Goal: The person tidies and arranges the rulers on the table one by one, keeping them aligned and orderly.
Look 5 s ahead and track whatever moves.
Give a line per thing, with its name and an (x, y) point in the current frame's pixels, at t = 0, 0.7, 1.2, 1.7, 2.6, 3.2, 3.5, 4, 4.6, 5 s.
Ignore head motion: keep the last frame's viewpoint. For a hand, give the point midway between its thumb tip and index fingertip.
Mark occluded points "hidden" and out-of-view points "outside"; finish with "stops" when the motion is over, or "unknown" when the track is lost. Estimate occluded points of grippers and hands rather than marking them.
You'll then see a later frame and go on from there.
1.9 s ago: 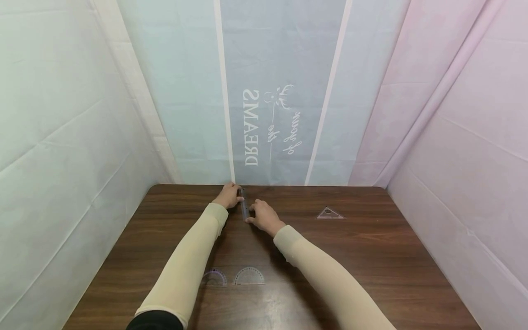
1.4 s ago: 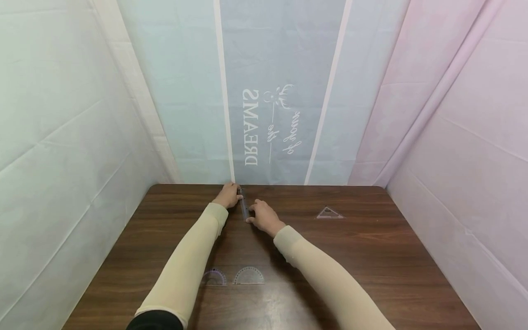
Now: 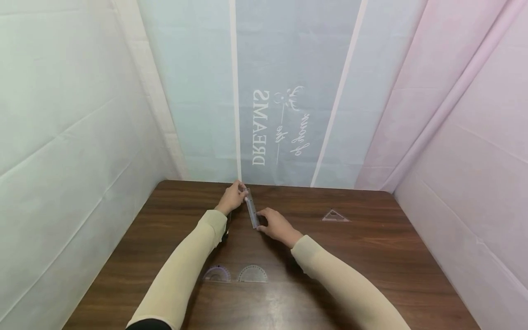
clear bluish straight ruler: (252, 208) (257, 212) (262, 218) (269, 223) (276, 238) (278, 245) (277, 247) (275, 249) stops
left hand: (249, 191) (255, 195) (263, 199) (269, 207) (277, 222) (280, 231) (280, 234) (279, 236) stops
right hand: (260, 223) (267, 225) (273, 231) (280, 238) (286, 256) (285, 268) (285, 270) (284, 273) stops

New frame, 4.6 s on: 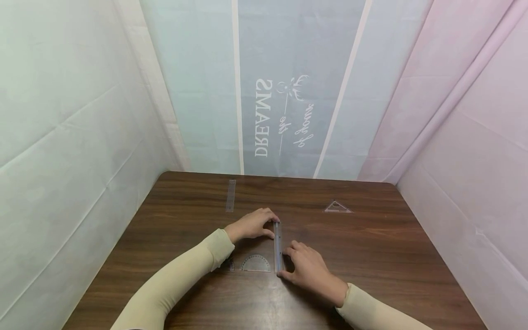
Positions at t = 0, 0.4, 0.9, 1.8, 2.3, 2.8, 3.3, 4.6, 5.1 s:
clear bluish straight ruler: (278, 247) (278, 247) (277, 245) (277, 251) (278, 255) (281, 263) stops
left hand: (281, 231) (281, 231) (281, 232) (281, 232) (280, 233) (274, 218) (255, 202) (232, 183) (232, 181)
right hand: (285, 266) (285, 267) (285, 267) (286, 268) (285, 268) (277, 253) (258, 240) (244, 210) (236, 209)

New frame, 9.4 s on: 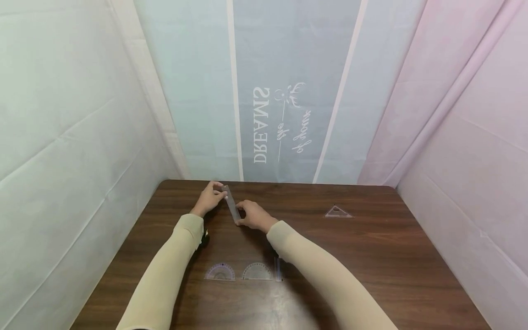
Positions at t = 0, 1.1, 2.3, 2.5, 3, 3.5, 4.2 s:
clear straight ruler: (232, 205) (252, 208) (280, 227) (284, 232) (291, 244) (293, 251) (293, 256)
left hand: (227, 190) (249, 193) (278, 211) (282, 215) (291, 225) (294, 233) (294, 237)
right hand: (238, 216) (260, 221) (288, 243) (292, 248) (300, 260) (301, 269) (302, 273)

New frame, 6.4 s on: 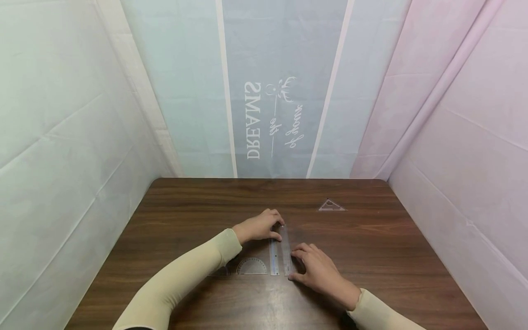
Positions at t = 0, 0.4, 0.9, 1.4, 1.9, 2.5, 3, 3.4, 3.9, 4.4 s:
left hand: (287, 234) (288, 233) (291, 228) (300, 222) (310, 216) (321, 213) (327, 211) stops
right hand: (295, 269) (295, 269) (301, 257) (316, 239) (327, 224) (342, 212) (341, 209) stops

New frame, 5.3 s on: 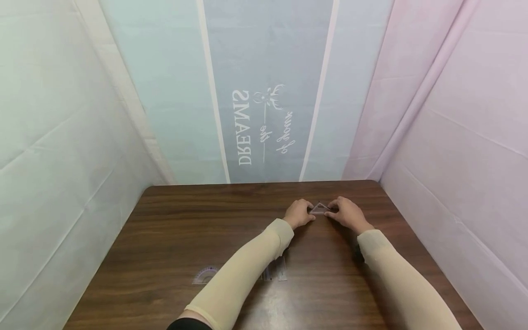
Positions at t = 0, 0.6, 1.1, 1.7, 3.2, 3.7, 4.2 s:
clear triangular set square: (320, 210) (318, 210) (315, 210) (311, 212) (308, 240) (306, 251) (307, 259)
left hand: (319, 214) (317, 213) (313, 212) (310, 215) (308, 243) (306, 254) (307, 263)
right hand: (332, 213) (330, 214) (327, 213) (323, 215) (319, 244) (318, 255) (320, 264)

